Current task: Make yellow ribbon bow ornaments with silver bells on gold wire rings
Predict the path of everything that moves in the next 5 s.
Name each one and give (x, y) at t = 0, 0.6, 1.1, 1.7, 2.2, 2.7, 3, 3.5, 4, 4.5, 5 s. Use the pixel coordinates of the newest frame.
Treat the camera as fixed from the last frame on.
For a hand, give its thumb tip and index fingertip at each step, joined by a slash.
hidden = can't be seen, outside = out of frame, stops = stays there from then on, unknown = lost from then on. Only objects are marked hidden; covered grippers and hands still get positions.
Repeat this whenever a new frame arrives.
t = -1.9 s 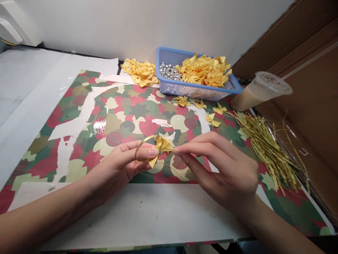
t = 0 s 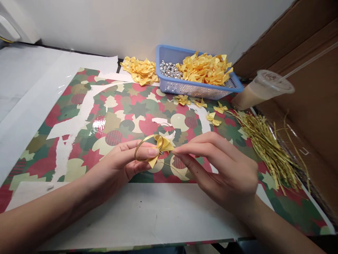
sewing needle with yellow thread: (172, 150) (172, 150) (173, 152) (174, 151) (172, 153) (169, 155) (166, 156) stops
left hand: (160, 149)/(152, 158) (161, 149)/(150, 157) (161, 153)/(149, 164) (162, 153)/(151, 164) (161, 153)/(153, 163) (160, 155)/(154, 163) (158, 153)/(154, 160) (158, 154)/(153, 164) (157, 155)/(160, 162) (160, 155)/(150, 165) (161, 155)/(151, 166)
right hand: (182, 150)/(177, 157) (182, 149)/(176, 156) (182, 151)/(176, 158) (184, 150)/(178, 157) (181, 151)/(177, 158) (175, 153)/(172, 158) (173, 156)/(170, 159) (171, 157)/(169, 159) (174, 156)/(169, 159) (176, 154)/(170, 160) (180, 158)/(156, 161)

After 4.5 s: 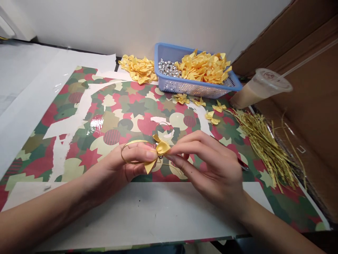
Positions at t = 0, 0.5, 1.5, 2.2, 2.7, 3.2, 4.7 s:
left hand: (158, 154)/(148, 165) (159, 154)/(149, 166) (158, 154)/(148, 165) (154, 153)/(142, 164) (151, 153)/(136, 166) (152, 153)/(142, 164) (154, 154)/(142, 164)
right hand: (174, 153)/(168, 159) (178, 157)/(154, 161) (170, 160)/(164, 164) (168, 158)/(165, 158) (168, 155)/(166, 156) (167, 156)/(163, 156) (170, 157)/(164, 161)

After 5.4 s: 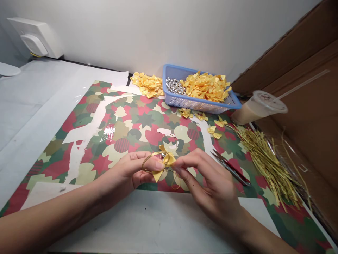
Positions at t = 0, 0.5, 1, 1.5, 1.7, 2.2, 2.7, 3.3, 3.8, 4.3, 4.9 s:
right hand: (181, 166)/(175, 170) (181, 166)/(176, 171) (181, 165)/(175, 170) (187, 167)/(173, 167) (185, 167)/(172, 167) (188, 170)/(174, 170) (183, 167)/(173, 170) (187, 172)/(168, 172) (185, 172)/(166, 171) (181, 172)/(167, 170) (184, 173)/(169, 173)

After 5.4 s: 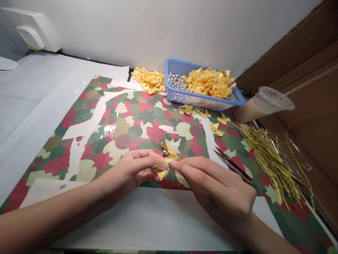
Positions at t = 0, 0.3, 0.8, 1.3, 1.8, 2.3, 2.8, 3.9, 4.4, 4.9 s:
yellow ribbon bow with bell on gold wire ring: (165, 165) (166, 165) (166, 164) (167, 162) (167, 163) (166, 165) (171, 174) (173, 186) (166, 162) (162, 154)
sewing needle with yellow thread: hidden hidden hidden hidden hidden hidden hidden (189, 198) (223, 187) hidden
left hand: (171, 170)/(163, 171) (171, 171)/(163, 171) (172, 166)/(161, 171) (169, 171)/(164, 169) (169, 172)/(158, 171) (170, 173)/(160, 171) (172, 176)/(164, 179) (168, 191)/(164, 191) (164, 166)/(158, 168) (160, 153)/(152, 158)
right hand: (189, 170)/(173, 172) (189, 170)/(174, 172) (188, 168)/(173, 172) (181, 166)/(178, 168) (177, 168)/(178, 167) (175, 167)/(185, 171) (182, 163)/(177, 161) (196, 203)/(199, 208) unknown

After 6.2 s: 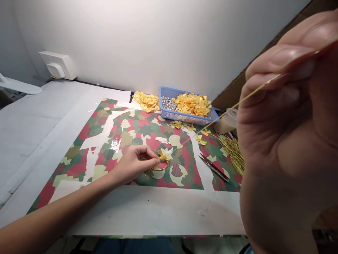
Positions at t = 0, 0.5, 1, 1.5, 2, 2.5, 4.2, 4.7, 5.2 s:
yellow ribbon bow with bell on gold wire ring: (163, 161) (163, 162) (161, 163) (161, 162) (160, 159) (159, 160) (160, 154) (165, 170) (162, 161)
sewing needle with yellow thread: hidden hidden (221, 96) (269, 115) (262, 155) (161, 157) hidden hidden hidden
left hand: (161, 162)/(155, 164) (161, 163)/(155, 165) (160, 163)/(155, 164) (158, 163)/(154, 165) (158, 160)/(152, 163) (160, 159)/(156, 162) (161, 154)/(152, 159) (165, 171)/(157, 173) (157, 162)/(154, 167)

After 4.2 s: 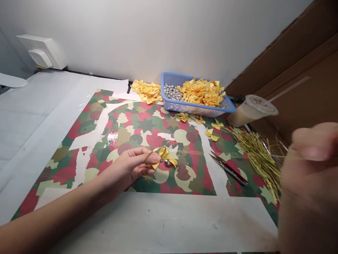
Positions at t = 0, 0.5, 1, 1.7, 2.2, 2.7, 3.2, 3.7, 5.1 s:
yellow ribbon bow with bell on gold wire ring: (161, 156) (168, 177) (163, 164) (162, 162) (157, 162) (159, 160) (156, 152) (143, 139) (152, 142)
sewing needle with yellow thread: hidden hidden hidden (174, 117) (159, 162) (159, 170) (160, 177) (210, 193) (193, 209)
left hand: (162, 157)/(151, 163) (168, 178)/(157, 181) (157, 166)/(154, 172) (157, 164)/(151, 171) (157, 163)/(152, 169) (156, 161)/(151, 167) (153, 154)/(147, 160) (144, 139)/(138, 145) (153, 144)/(142, 150)

